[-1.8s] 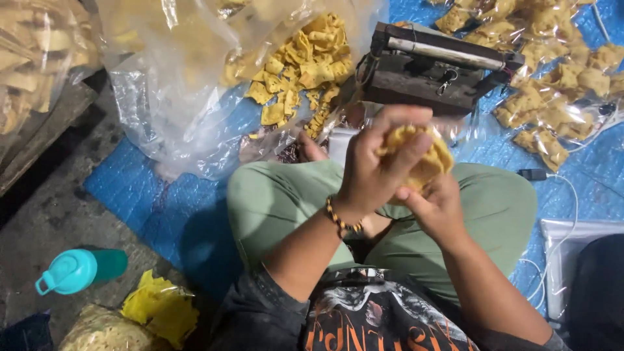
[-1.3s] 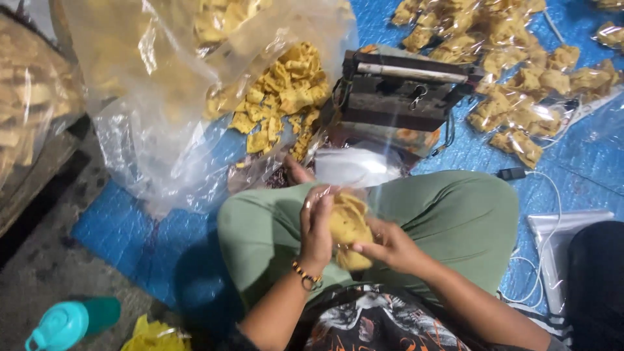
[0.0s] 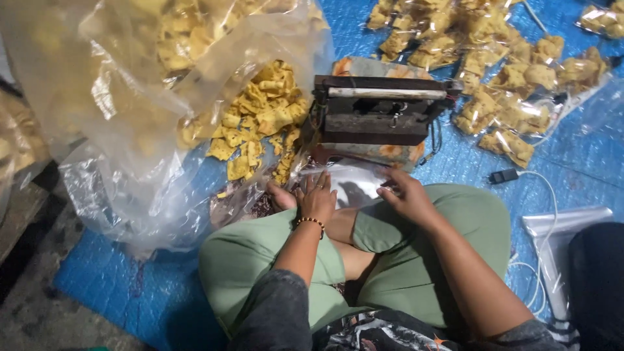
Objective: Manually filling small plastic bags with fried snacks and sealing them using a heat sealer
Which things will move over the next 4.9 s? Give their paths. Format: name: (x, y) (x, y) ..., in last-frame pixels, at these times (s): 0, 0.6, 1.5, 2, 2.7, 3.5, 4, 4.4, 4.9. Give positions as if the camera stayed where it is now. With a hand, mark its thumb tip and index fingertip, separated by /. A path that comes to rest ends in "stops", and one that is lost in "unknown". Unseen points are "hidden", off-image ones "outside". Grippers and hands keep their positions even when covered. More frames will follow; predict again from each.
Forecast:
small clear plastic snack bag: (353, 185) (354, 193) (205, 172) (229, 157) (249, 151) (263, 157) (261, 151) (264, 148) (242, 149)
bunch of yellow fried crackers: hidden hidden (248, 73) (266, 65) (213, 108) (195, 143) (193, 136) (209, 135) (179, 152)
left hand: (334, 191)/(328, 177) (343, 217)/(342, 184) (182, 172)/(162, 163) (190, 158)/(192, 157) (215, 151)/(219, 139) (244, 143)/(240, 131) (240, 146)/(235, 128) (244, 148)/(242, 132) (252, 148)/(246, 123)
right hand: (379, 193)/(379, 171) (377, 209)/(379, 209) (314, 187)/(311, 175) (261, 84)/(266, 71) (240, 121)/(244, 93) (237, 168)/(233, 129) (242, 144)/(244, 133) (248, 142)/(250, 137) (250, 143)/(253, 141)

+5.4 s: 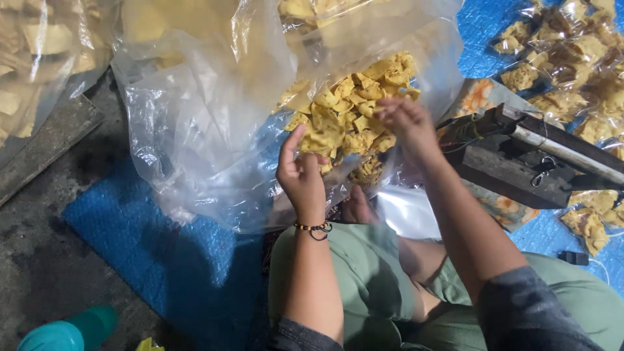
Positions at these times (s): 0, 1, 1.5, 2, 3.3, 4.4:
small clear plastic snack bag: (320, 135) (328, 146) (337, 164) (354, 159) (298, 156) (424, 270)
bunch of yellow fried crackers: (320, 133) (327, 148) hidden hidden hidden hidden
yellow fried cracker pieces: hidden (387, 112) (347, 159) (362, 147) hidden hidden
square yellow fried crackers: hidden hidden hidden hidden (363, 132) (506, 267)
left hand: (310, 157)/(300, 126) (325, 166)/(322, 132) (341, 169)/(336, 134) (351, 166)/(331, 131) (303, 152)/(284, 135) (425, 293)/(427, 251)
right hand: (392, 106)/(380, 97) (378, 108)/(381, 98) (341, 171)/(343, 158) (382, 162)/(381, 159) (372, 136)/(369, 135) (540, 263)/(525, 252)

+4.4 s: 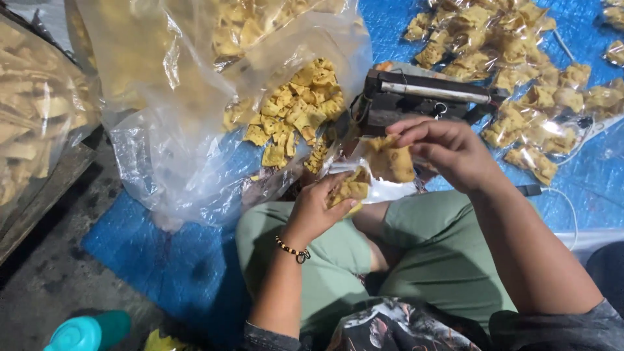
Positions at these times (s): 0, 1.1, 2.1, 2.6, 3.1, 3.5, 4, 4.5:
small clear plastic snack bag: (351, 187) (321, 269) (290, 231) (293, 242) (311, 219) (331, 229) (333, 244) (329, 236)
square yellow fried crackers: (391, 160) (368, 186) hidden hidden (321, 128) (342, 201) (345, 224) (340, 224)
left hand: (355, 205)/(351, 173) (323, 268)/(326, 245) (279, 232)/(302, 219) (281, 244)/(301, 227) (316, 228)/(308, 205) (343, 250)/(325, 225) (337, 253)/(326, 222) (328, 252)/(317, 227)
right hand: (411, 150)/(400, 145) (387, 173)/(378, 167) (278, 135)/(283, 138) (282, 129)/(284, 130) (315, 131)/(314, 131) (339, 216)/(336, 206) (356, 251)/(351, 217) (344, 228)/(356, 215)

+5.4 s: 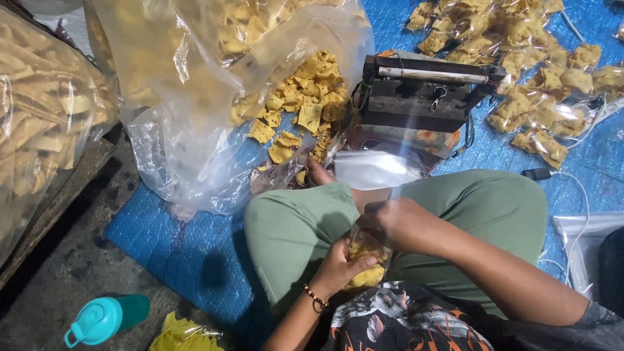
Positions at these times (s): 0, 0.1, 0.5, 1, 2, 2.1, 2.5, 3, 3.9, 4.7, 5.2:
small clear plastic snack bag: (366, 259) (365, 262) (361, 263) (353, 254) (362, 232) (363, 231) (368, 216) (409, 191) (422, 128) (423, 133) (426, 184)
left hand: (374, 260)/(375, 243) (374, 259)/(379, 241) (375, 254)/(379, 220) (363, 232)/(360, 209) (365, 230)/(359, 203) (368, 230)/(360, 201) (342, 192)/(347, 191) (371, 158)/(372, 149) (404, 89)/(404, 91) (414, 98)/(412, 103) (406, 155)/(408, 151)
right hand: (379, 235)/(363, 228) (368, 239)/(360, 231) (371, 254)/(365, 255) (354, 222)/(358, 216) (393, 195)/(380, 178) (385, 210)/(376, 204) (397, 189)/(392, 187) (450, 164)/(445, 161) (458, 91)/(457, 92) (459, 103)/(462, 95) (471, 152)/(462, 159)

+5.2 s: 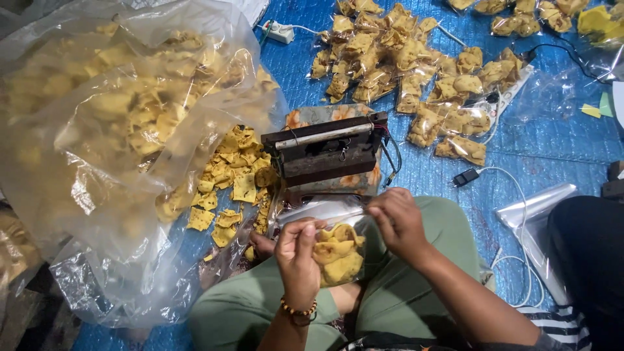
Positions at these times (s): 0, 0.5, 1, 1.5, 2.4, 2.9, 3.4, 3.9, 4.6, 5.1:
small clear plastic snack bag: (338, 252) (311, 300) (302, 323) hidden hidden hidden hidden hidden hidden hidden
left hand: (310, 230)/(312, 225) (300, 305)/(301, 292) (264, 321)/(268, 276) (203, 319)/(214, 310) (209, 288)/(199, 282) (205, 284)/(198, 279) (210, 283)/(206, 278) (219, 293)/(216, 294) (315, 236)/(306, 219) (316, 230)/(305, 215)
right hand: (370, 207)/(367, 213) (326, 327)/(316, 300) (333, 349)/(334, 344) (388, 202)/(379, 197) (273, 254)/(268, 250) (248, 250)/(247, 247) (239, 265)/(239, 261) (359, 344)/(341, 347) (434, 250)/(424, 242) (347, 227)/(343, 226)

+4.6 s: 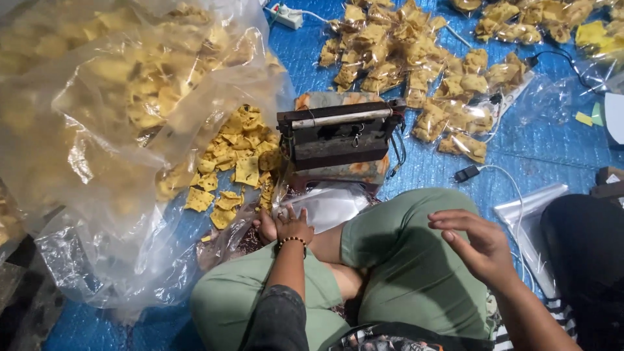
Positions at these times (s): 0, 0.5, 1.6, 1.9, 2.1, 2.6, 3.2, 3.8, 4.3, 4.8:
small clear plastic snack bag: (330, 207) (330, 207) (319, 208) (320, 211) (320, 213) (203, 213) (189, 215) (177, 195) (197, 180) (202, 173)
bunch of yellow fried crackers: hidden hidden hidden hidden hidden hidden (237, 153) (268, 134) (270, 142) (232, 153)
left hand: (312, 226)/(303, 209) (315, 219)/(303, 205) (290, 212)/(286, 208) (288, 214)/(287, 211) (291, 213)/(291, 211) (183, 201)/(167, 197) (157, 213)/(147, 202) (135, 204)/(139, 199) (161, 183)/(169, 175) (179, 181)/(177, 171)
right hand: (444, 236)/(434, 228) (355, 213)/(350, 212) (355, 224)/(353, 219) (355, 225)/(355, 220) (358, 227)/(354, 220) (355, 227)/(355, 221) (315, 219)/(313, 216) (279, 144)/(280, 120) (281, 147)/(282, 130) (252, 164)/(252, 142)

